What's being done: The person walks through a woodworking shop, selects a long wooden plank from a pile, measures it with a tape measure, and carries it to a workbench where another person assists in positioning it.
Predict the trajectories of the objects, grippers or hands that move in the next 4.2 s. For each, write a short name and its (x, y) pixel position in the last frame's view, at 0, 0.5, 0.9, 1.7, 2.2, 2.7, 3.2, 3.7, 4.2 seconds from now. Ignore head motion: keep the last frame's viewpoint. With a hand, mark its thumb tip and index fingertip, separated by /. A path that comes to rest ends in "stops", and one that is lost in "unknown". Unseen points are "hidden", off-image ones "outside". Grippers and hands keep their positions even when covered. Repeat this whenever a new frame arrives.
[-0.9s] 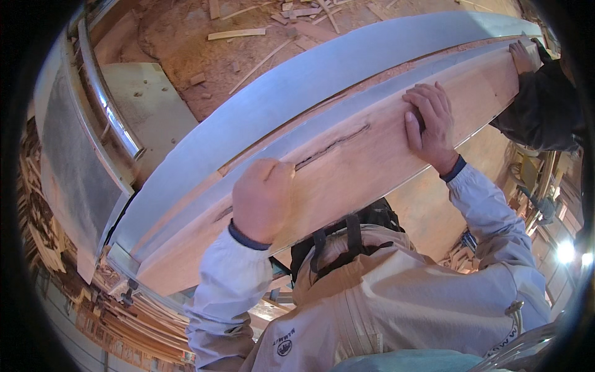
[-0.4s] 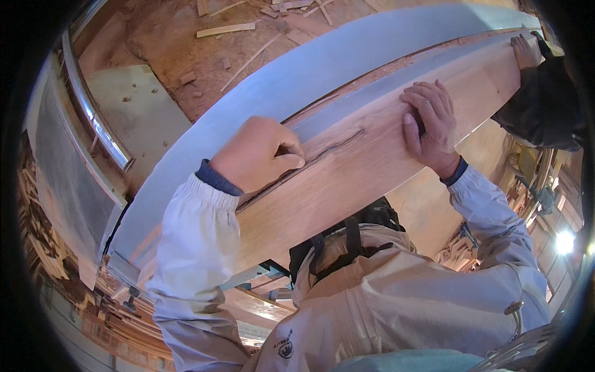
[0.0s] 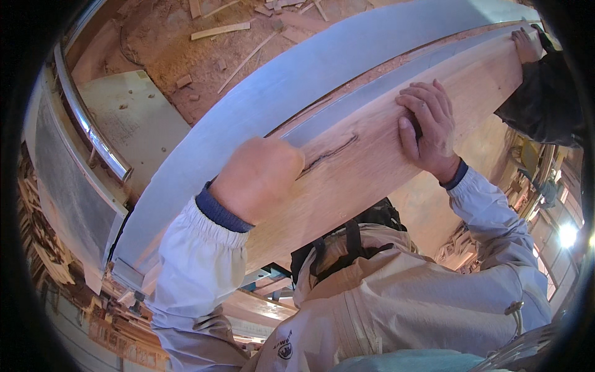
long reddish wooden plank: (386, 141) (386, 140) (390, 136) (417, 137) (432, 143) (399, 138) (356, 173) (292, 198) (286, 198)
left hand: (290, 172)/(281, 171) (297, 166)/(300, 161) (329, 152)/(326, 140) (339, 140)/(332, 144) (321, 172)/(327, 174) (258, 266)/(261, 264) (218, 257)/(227, 254) (214, 255)/(221, 251) (209, 261)/(218, 253)
right hand: (409, 116)/(405, 100) (407, 117)/(404, 99) (407, 117)/(405, 99) (403, 115)/(404, 100) (403, 111)/(404, 97) (403, 110)/(404, 98) (358, 183)/(353, 166) (324, 225)/(287, 216) (323, 223)/(272, 209)

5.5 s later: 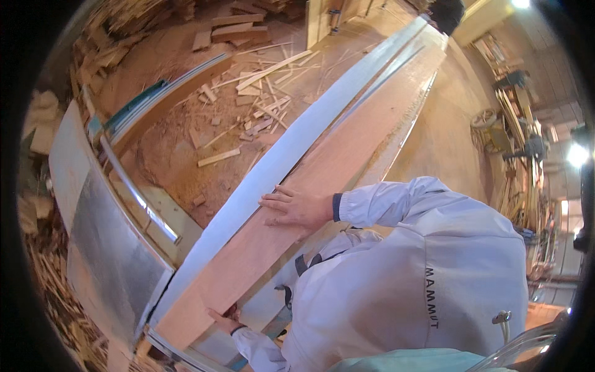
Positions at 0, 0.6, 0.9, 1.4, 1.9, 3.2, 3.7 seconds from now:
long reddish wooden plank: (318, 183) (353, 144) (355, 140) (359, 138) (347, 142) (330, 166) (332, 162)
right hand: (299, 234)/(267, 216) (347, 149)/(353, 133) (349, 148)/(353, 133) (348, 149)/(352, 133) (346, 145)/(347, 132) (349, 143)/(350, 129) (350, 142)/(352, 129)

